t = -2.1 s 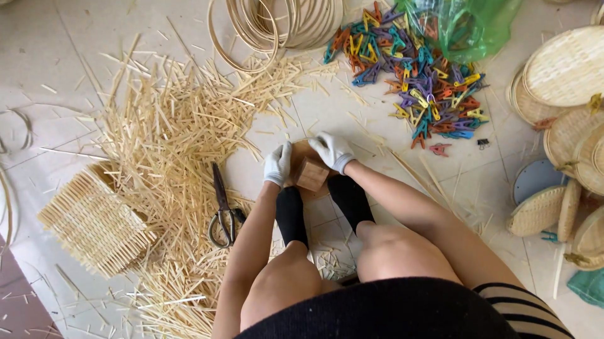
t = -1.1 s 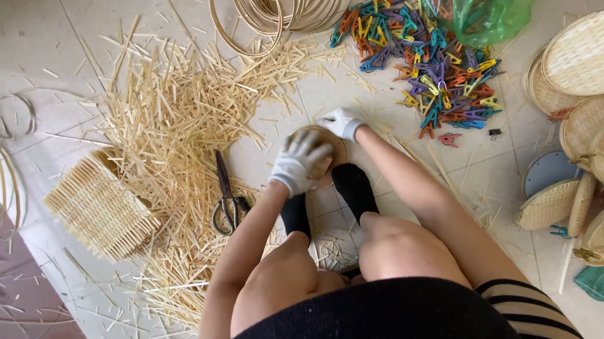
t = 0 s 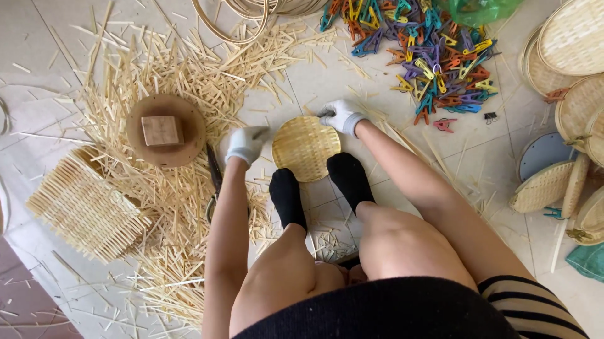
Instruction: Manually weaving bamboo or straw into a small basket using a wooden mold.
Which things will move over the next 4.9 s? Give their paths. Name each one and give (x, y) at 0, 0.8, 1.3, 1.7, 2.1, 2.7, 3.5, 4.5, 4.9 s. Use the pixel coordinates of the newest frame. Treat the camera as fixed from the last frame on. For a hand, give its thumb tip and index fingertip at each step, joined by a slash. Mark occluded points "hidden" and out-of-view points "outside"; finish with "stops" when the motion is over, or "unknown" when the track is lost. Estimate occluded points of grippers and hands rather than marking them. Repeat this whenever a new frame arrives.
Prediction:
small round woven bamboo tray: (306, 148) (306, 146) (302, 138) (308, 155) (312, 141) (306, 133) (316, 134) (321, 140) (314, 150)
long thin bamboo strip: hidden hidden hidden hidden hidden hidden hidden (441, 87) (409, 81)
left hand: (264, 133)/(265, 130) (273, 146)/(271, 144) (272, 141)/(268, 129) (282, 143)/(277, 138) (278, 135)/(275, 134) (272, 127)/(270, 127) (282, 135)/(278, 129) (285, 139)/(280, 136) (283, 146)/(278, 145)
right hand: (320, 123)/(318, 117) (334, 132)/(338, 126) (327, 137)/(333, 134) (301, 125)/(301, 122) (326, 116)/(326, 108) (307, 110)/(309, 107) (342, 121)/(344, 111) (449, 108)/(450, 101) (332, 100)/(315, 87)

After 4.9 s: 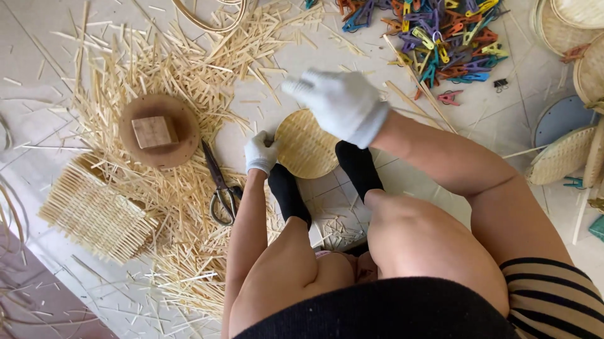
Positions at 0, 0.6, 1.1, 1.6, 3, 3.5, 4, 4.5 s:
long thin bamboo strip: (405, 62) (361, 58) (348, 61) (345, 60) (331, 108) (335, 116) stops
blue plastic clothespin: (352, 23) (352, 23) (352, 23) (352, 23) (352, 23) (354, 25) (357, 49) (341, 54)
left hand: (279, 141)/(274, 140) (279, 144)/(275, 143) (281, 137)/(274, 130) (282, 128)/(279, 129) (287, 122)/(284, 120) stops
right hand: (313, 96)/(292, 84) (308, 106)/(309, 106) (301, 107)/(306, 104) (299, 103)/(302, 102) (308, 109)/(310, 99) (357, 28)/(353, 18) (373, 46)/(352, 28) (332, 64)/(338, 47)

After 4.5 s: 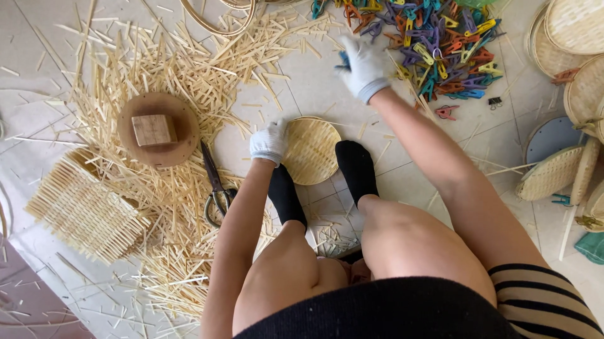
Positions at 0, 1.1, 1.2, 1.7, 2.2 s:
small round woven bamboo tray: (310, 151) (318, 131) (312, 138) (313, 143) (311, 153)
long thin bamboo strip: (330, 121) (323, 61) (313, 70) (352, 106) (341, 133)
blue plastic clothespin: (343, 62) (276, 142) (277, 157) (284, 180) (284, 180)
left hand: (287, 127)/(283, 125) (275, 138)/(276, 145) (280, 135)/(276, 138) (284, 148)/(279, 150) (285, 133)/(280, 132)
right hand: (333, 71)/(340, 55) (297, 101)/(296, 103) (288, 113)/(290, 114) (322, 110)/(321, 105) (309, 123)/(309, 117)

